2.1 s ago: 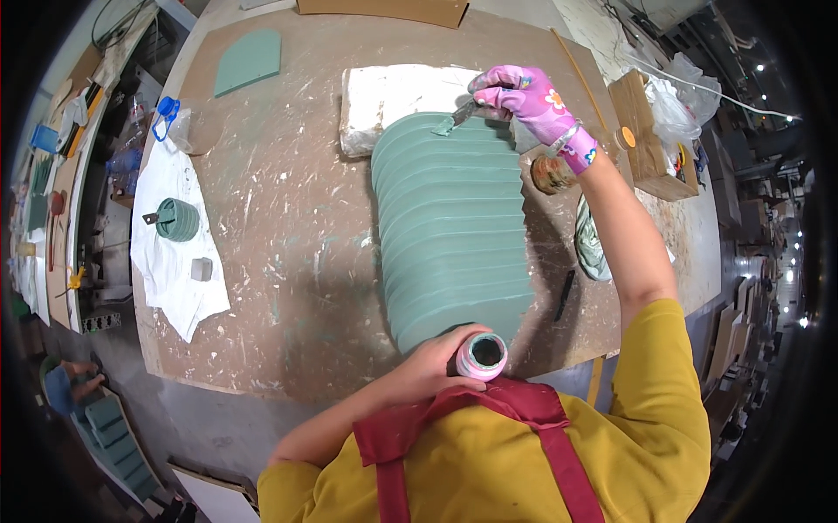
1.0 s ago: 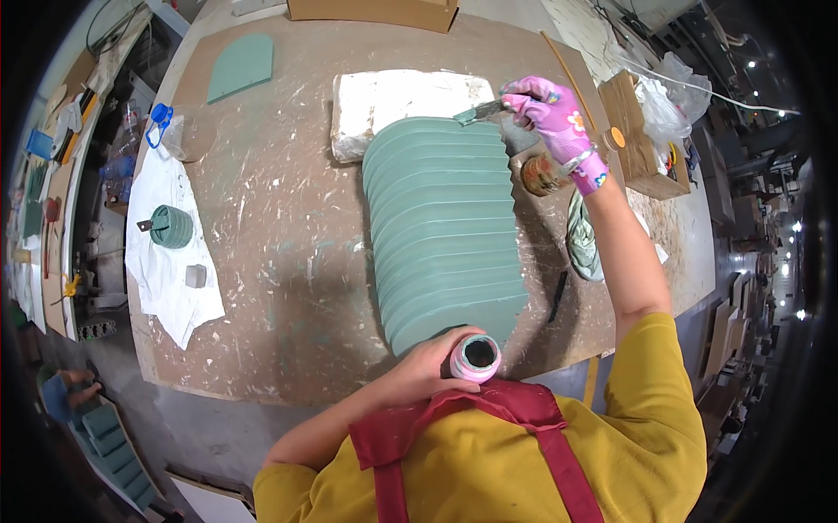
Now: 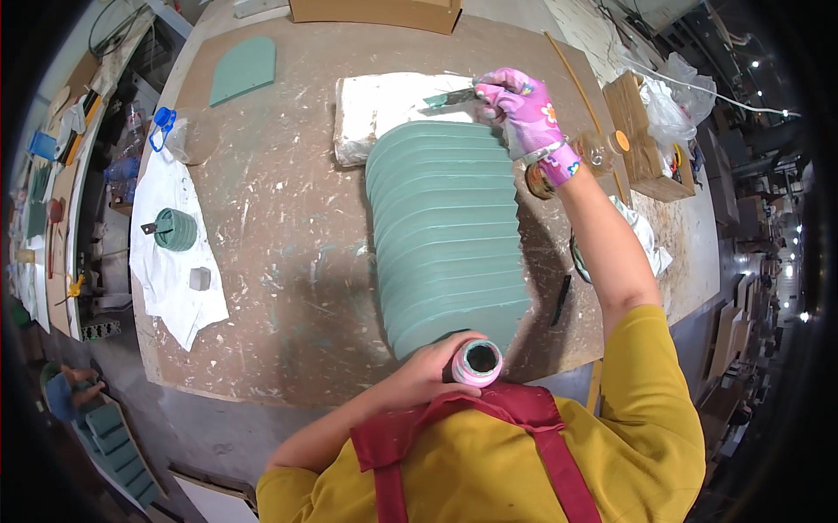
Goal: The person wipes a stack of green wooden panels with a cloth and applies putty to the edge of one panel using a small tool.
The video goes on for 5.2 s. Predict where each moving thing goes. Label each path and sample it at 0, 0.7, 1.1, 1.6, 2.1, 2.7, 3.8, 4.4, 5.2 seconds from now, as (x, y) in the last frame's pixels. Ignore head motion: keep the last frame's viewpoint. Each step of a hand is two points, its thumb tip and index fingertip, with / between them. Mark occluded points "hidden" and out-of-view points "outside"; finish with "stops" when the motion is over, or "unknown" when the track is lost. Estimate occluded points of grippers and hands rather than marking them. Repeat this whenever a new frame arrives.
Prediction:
small metal putty blade: (452, 98) (477, 98) (470, 101) (455, 105) (429, 102) (436, 109) (412, 108) (399, 121) (381, 129)
right hand: (478, 90)/(477, 90) (513, 102)/(505, 97) (508, 101)/(496, 94) (481, 84)/(473, 85) (435, 73)/(434, 75) (459, 88)/(453, 88) (438, 86)/(431, 86) (416, 96)/(414, 97) (396, 110)/(396, 110)

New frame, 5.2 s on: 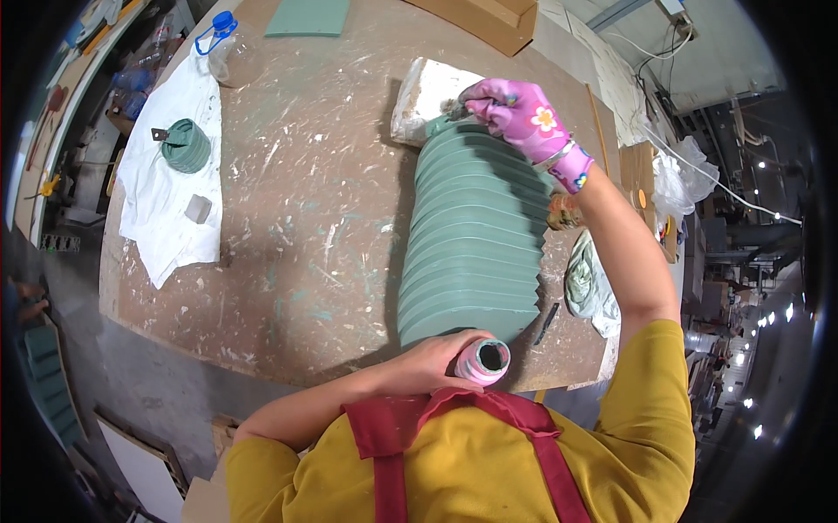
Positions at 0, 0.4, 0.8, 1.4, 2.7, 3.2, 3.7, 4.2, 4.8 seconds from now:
small metal putty blade: (450, 118) (464, 108) (455, 116) (457, 113) (446, 113) (439, 116) (452, 113) (432, 115) (436, 130)
right hand: (473, 106)/(469, 106) (496, 92)/(488, 93) (487, 105)/(480, 100) (490, 99)/(483, 97) (445, 88)/(438, 81) (438, 91)/(429, 82) (458, 90)/(452, 83) (440, 91)/(437, 81) (448, 103)/(445, 98)

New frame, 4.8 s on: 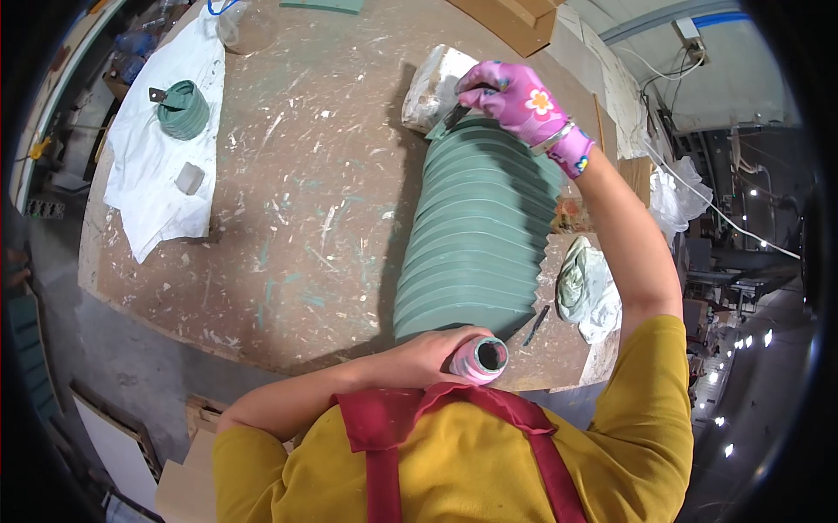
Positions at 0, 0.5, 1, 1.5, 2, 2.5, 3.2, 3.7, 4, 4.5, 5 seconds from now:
small metal putty blade: (450, 120) (486, 122) (474, 123) (480, 119) (492, 121) (464, 125) (453, 118) (448, 123) (479, 102) (496, 114) (486, 109)
right hand: (466, 94)/(462, 89) (505, 103)/(506, 102) (497, 103)/(496, 103) (511, 107)/(512, 114) (523, 115)/(520, 119) (489, 122)/(490, 115) (479, 102)/(476, 108) (480, 108)/(474, 99) (518, 99)/(510, 99) (524, 97)/(517, 94) (497, 83)/(485, 77)

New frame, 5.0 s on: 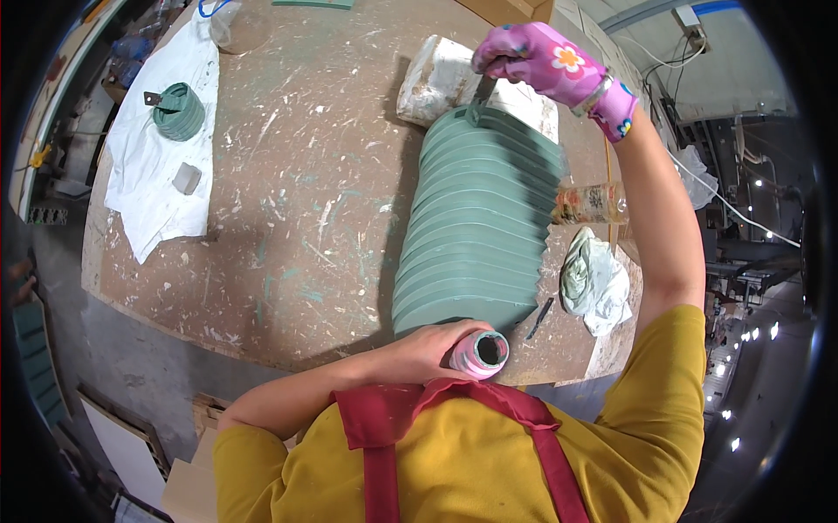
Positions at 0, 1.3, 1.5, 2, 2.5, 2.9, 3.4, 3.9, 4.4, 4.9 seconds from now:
small metal putty blade: (481, 98) (432, 106) (423, 112) (435, 86) (456, 81) (484, 89) (462, 107) (473, 83) (492, 95) (483, 84)
pink putty jar: (479, 353) (478, 353) (479, 353) (479, 352) (473, 347) (372, 191) (396, 189) (349, 181) (357, 232) (357, 232)
left hand: (476, 388)/(491, 332) (476, 381)/(491, 333) (475, 383)/(490, 333) (477, 382)/(489, 328) (471, 381)/(483, 322) (378, 205)/(372, 162) (400, 191)/(406, 160) (362, 218)/(347, 160) (336, 172)/(344, 143) (435, 156)/(444, 154)
right hand: (491, 71)/(479, 66) (412, 93)/(397, 94) (406, 103)/(387, 106) (431, 53)/(421, 47) (489, 60)/(486, 55) (517, 78)/(516, 72) (491, 95)/(484, 90) (508, 89)/(506, 99) (529, 95)/(515, 92) (520, 92)/(506, 85)

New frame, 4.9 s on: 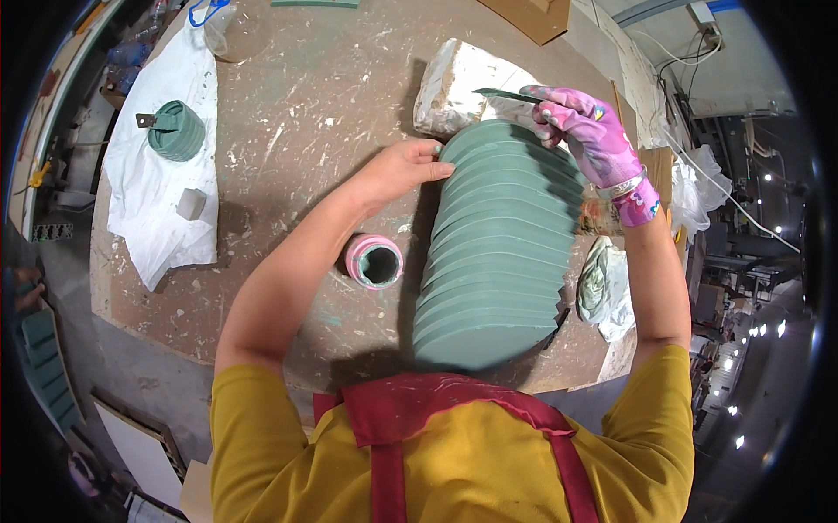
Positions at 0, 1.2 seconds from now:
small metal putty blade: (505, 94) (450, 139)
right hand: (545, 105)/(529, 95) (460, 107)/(457, 98)

